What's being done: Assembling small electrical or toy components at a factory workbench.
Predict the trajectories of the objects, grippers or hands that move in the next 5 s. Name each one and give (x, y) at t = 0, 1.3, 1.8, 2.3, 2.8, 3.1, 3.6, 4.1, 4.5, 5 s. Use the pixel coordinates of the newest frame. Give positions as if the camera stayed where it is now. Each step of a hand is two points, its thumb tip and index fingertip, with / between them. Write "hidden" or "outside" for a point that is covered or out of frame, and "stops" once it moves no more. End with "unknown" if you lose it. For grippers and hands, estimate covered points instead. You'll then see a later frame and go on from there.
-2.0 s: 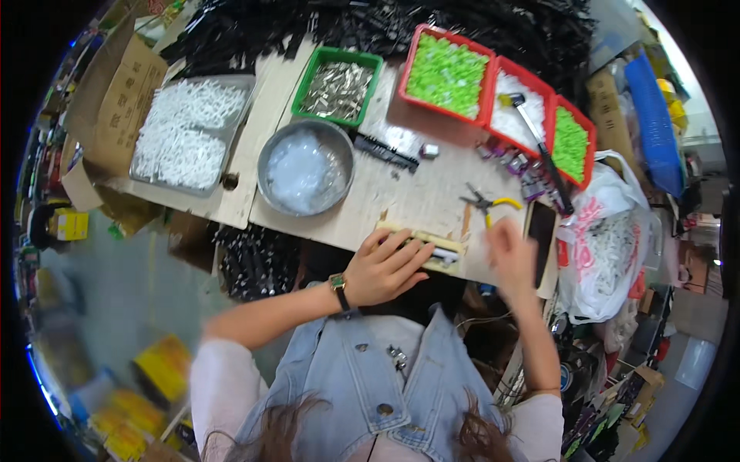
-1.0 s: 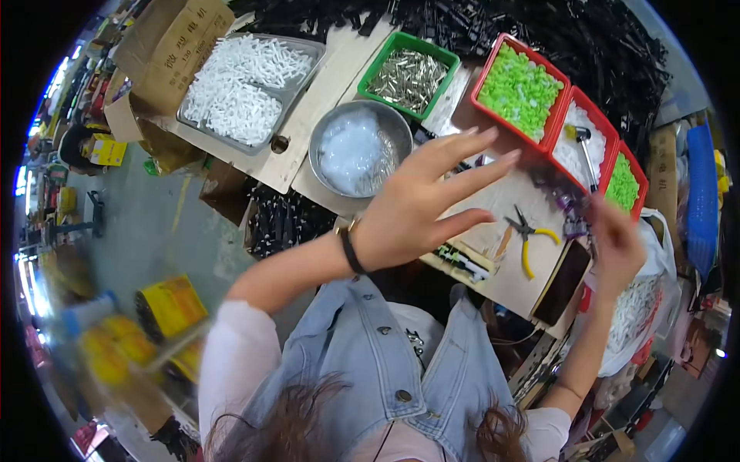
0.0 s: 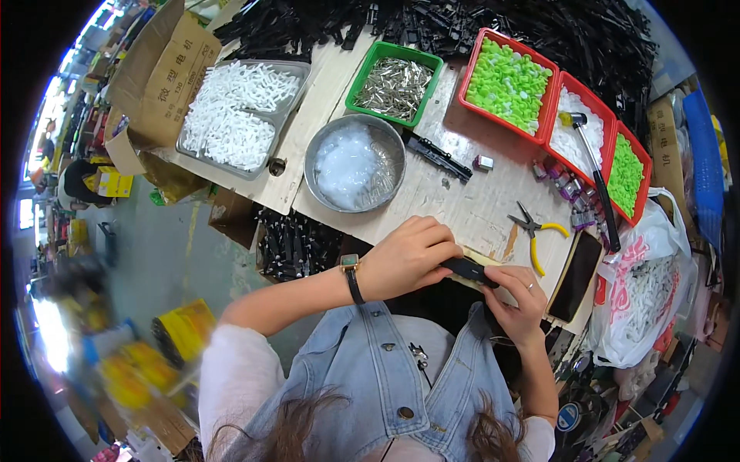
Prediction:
yellow-headed mallet with black handle: (597, 176) (502, 318) (483, 312) (494, 274) (604, 169) (601, 179) stops
yellow-handled pliers: (534, 231) (534, 231) (534, 231) (534, 231) (534, 231) (538, 235) (577, 234) (517, 265) (520, 268) (511, 268)
black plastic housing cover: (468, 269) (440, 278) (440, 278) (440, 278) (440, 278) (407, 274) (391, 334) (398, 328) (442, 328) (451, 321)
black plastic gearbox housing: (467, 274) (467, 274) (467, 274) (467, 274) (467, 274) (422, 258) (428, 299) (440, 288) (470, 289) (464, 289)
left hand: (444, 272)/(459, 253) (446, 263)/(468, 249) (441, 272)/(443, 252) (460, 295)/(469, 286) (496, 291)/(505, 278) (506, 271)/(509, 259) (470, 226)/(490, 238) (488, 263)/(493, 242) (507, 265)/(510, 239) (495, 270)/(497, 250)
right hand: (488, 284)/(491, 269) (512, 329)/(515, 333) (492, 320)/(497, 323) (492, 282)/(500, 283) (601, 179)/(608, 167) (543, 246)/(557, 221) (567, 229)/(569, 222) (513, 256)/(513, 236) (518, 264)/(522, 256) (516, 272)/(517, 261)

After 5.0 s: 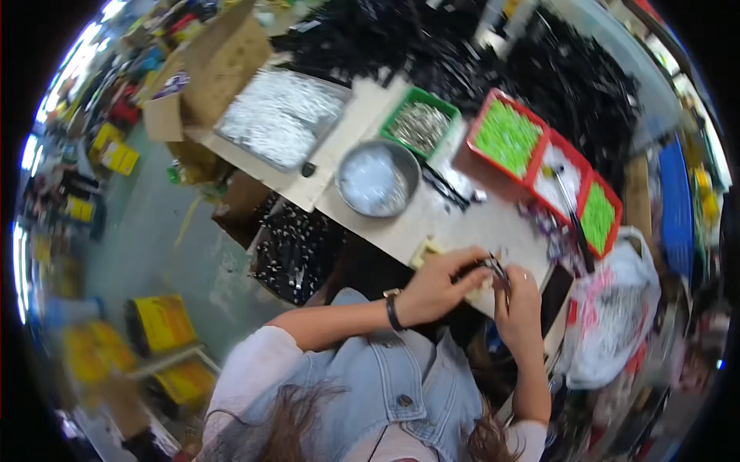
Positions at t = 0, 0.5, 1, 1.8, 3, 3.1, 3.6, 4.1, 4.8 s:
yellow-handled pliers: (501, 274) (488, 283) (503, 265) (521, 271) stops
black plastic housing cover: (469, 269) (440, 262) hidden hidden hidden hidden hidden hidden hidden
black plastic gearbox housing: (469, 270) (440, 263) hidden hidden hidden hidden hidden hidden hidden
black plastic gearbox housing: (446, 188) (446, 188) (446, 188) (446, 188) (448, 265) (447, 263) (480, 275) (463, 278) (457, 274)
small purple-capped motor: (479, 196) (479, 196) (479, 196) (479, 196) (479, 196) (477, 204) (468, 247) (455, 268) (457, 257)
left hand: (488, 274)/(490, 262) (469, 278)/(471, 266) (324, 242)/(327, 244) (456, 82)/(459, 80) (460, 215)/(463, 210) (480, 212)/(483, 208) (462, 254)/(478, 226) (448, 260)/(460, 247) (375, 284)/(386, 278)
right hand: (502, 286)/(504, 276) (491, 295)/(496, 286) (496, 271)/(501, 267) (522, 292)/(528, 280) (459, 283)/(455, 267) (457, 283)/(455, 267) (472, 269)/(483, 251) (460, 274)/(462, 257) (458, 265)/(465, 249)

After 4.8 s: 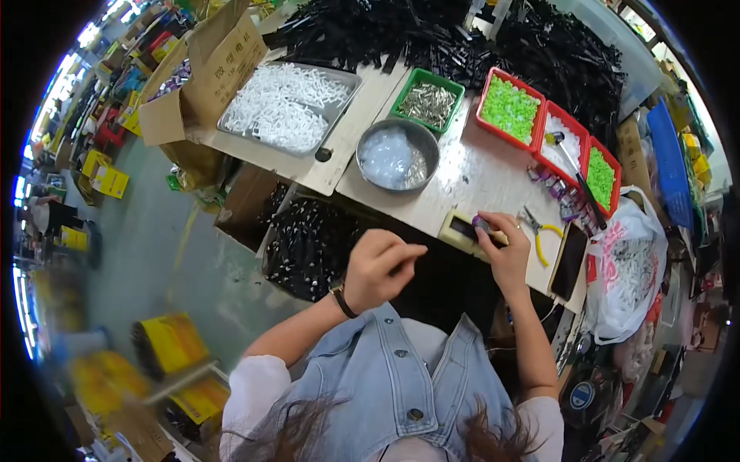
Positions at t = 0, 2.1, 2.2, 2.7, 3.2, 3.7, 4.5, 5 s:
small purple-capped motor: (479, 222) (459, 227) stops
bunch of small metal pins: hidden hidden hidden hidden (447, 94) (501, 227) (513, 220) hidden
left hand: (406, 259)/(420, 249) (446, 106)/(444, 100) (446, 105)/(444, 98) (435, 104)/(435, 102) (445, 97)/(443, 95) (499, 229)/(498, 229) (514, 226)/(513, 226) (506, 223)/(504, 224)
right hand: (480, 230)/(485, 214) (522, 109)/(520, 94) (519, 109)/(516, 93) (516, 107)/(513, 100) (537, 172)/(531, 167) (511, 203)/(504, 192) (510, 225)/(513, 211) (506, 213)/(501, 208)

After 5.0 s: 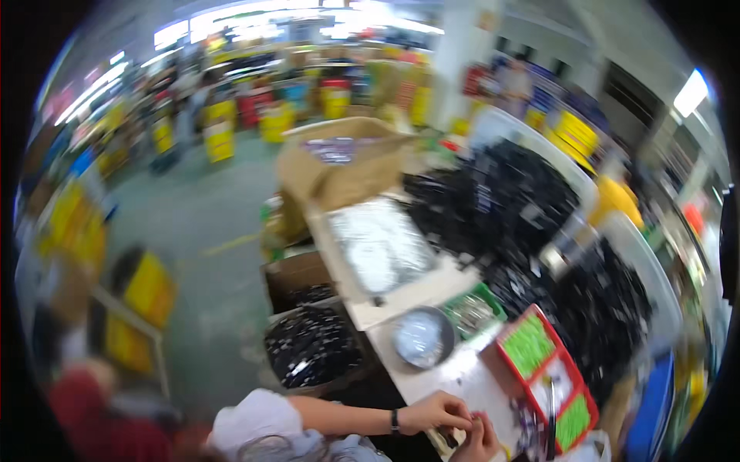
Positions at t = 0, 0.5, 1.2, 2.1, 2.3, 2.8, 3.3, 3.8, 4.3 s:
small green plastic gear: hidden hidden hidden hidden hidden hidden (491, 428) (459, 443) (443, 432)
bunch of small metal pins: hidden hidden hidden hidden hidden hidden (485, 424) (456, 436) (431, 438)
left hand: (468, 426)/(467, 427) (467, 423)/(462, 424) (357, 392)/(355, 393) (474, 454)/(470, 455) (481, 454)/(476, 454) (484, 442)/(480, 442) (477, 426)/(479, 425) (455, 440)/(454, 438) (426, 437)/(434, 429)
right hand: (474, 421)/(473, 415) (474, 421)/(474, 412) (448, 426)/(449, 414) (485, 456)/(485, 450) (486, 456)/(486, 450) (489, 445)/(495, 441) (491, 431)/(497, 424) (457, 446)/(465, 441) (446, 439)/(451, 434)

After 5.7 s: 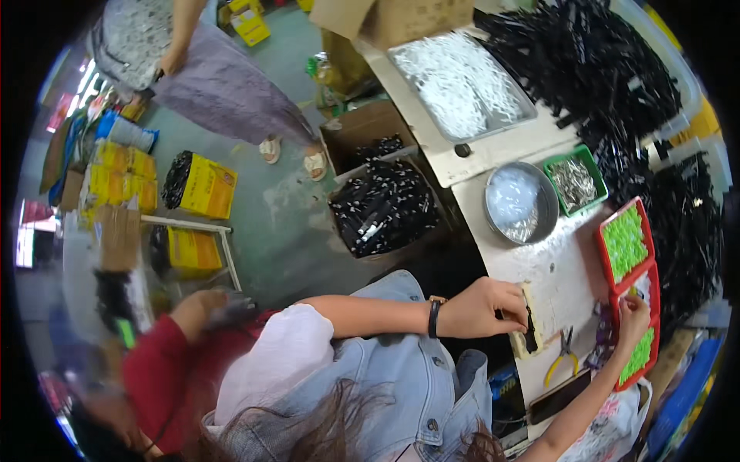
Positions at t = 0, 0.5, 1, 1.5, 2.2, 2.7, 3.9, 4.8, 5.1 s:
black plastic gearbox housing: (530, 330) (530, 330) (530, 330) (530, 330) (530, 330) (530, 330) (530, 330) (526, 313) (526, 314)
small white plastic gear: hidden hidden hidden (580, 333) (565, 350) (503, 348) (519, 322) hidden hidden
bunch of small metal pins: hidden hidden hidden hidden (563, 347) (511, 344) (508, 337) (491, 320) (478, 307)
left hand: (518, 330)/(523, 325) (528, 298)/(527, 297) (537, 310)/(539, 310) (579, 336)/(581, 334) (560, 354)/(560, 351) (509, 340)/(515, 338) (503, 331)/(511, 329) (485, 314)/(502, 312) (472, 302)/(493, 299)
right hand: (625, 300)/(629, 299) (631, 290)/(632, 289) (629, 303)/(633, 300) (588, 335)/(597, 326) (562, 358)/(573, 352) (499, 355)/(507, 353) (518, 331)/(527, 329) (512, 331)/(528, 320) (516, 330)/(528, 326)

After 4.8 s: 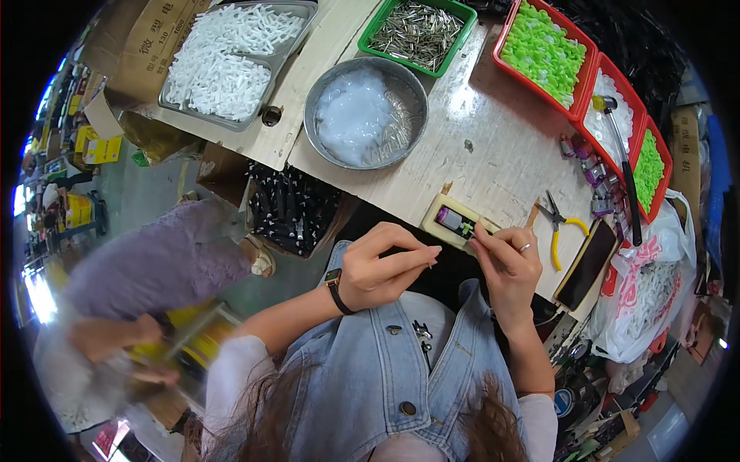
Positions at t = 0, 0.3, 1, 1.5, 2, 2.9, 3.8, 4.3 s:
small green plastic gear: hidden hidden hidden hidden hidden (497, 244) (483, 289) (486, 234)
bunch of small metal pins: (431, 264) (407, 259) (404, 253) hidden hidden (485, 273) (483, 283) hidden
left hand: (422, 259)/(434, 251) (399, 256)/(416, 241) (400, 255)/(409, 238) (426, 258)/(440, 243) (460, 257)/(479, 236) (483, 270)/(485, 271) (475, 300)/(493, 271) (455, 260)/(476, 235)
right hand: (475, 246)/(483, 226) (478, 243)/(489, 232) (482, 240)/(490, 226) (589, 219)/(605, 204) (650, 188)/(650, 186) (501, 256)/(511, 248) (486, 298)/(490, 284) (496, 241)/(498, 234)

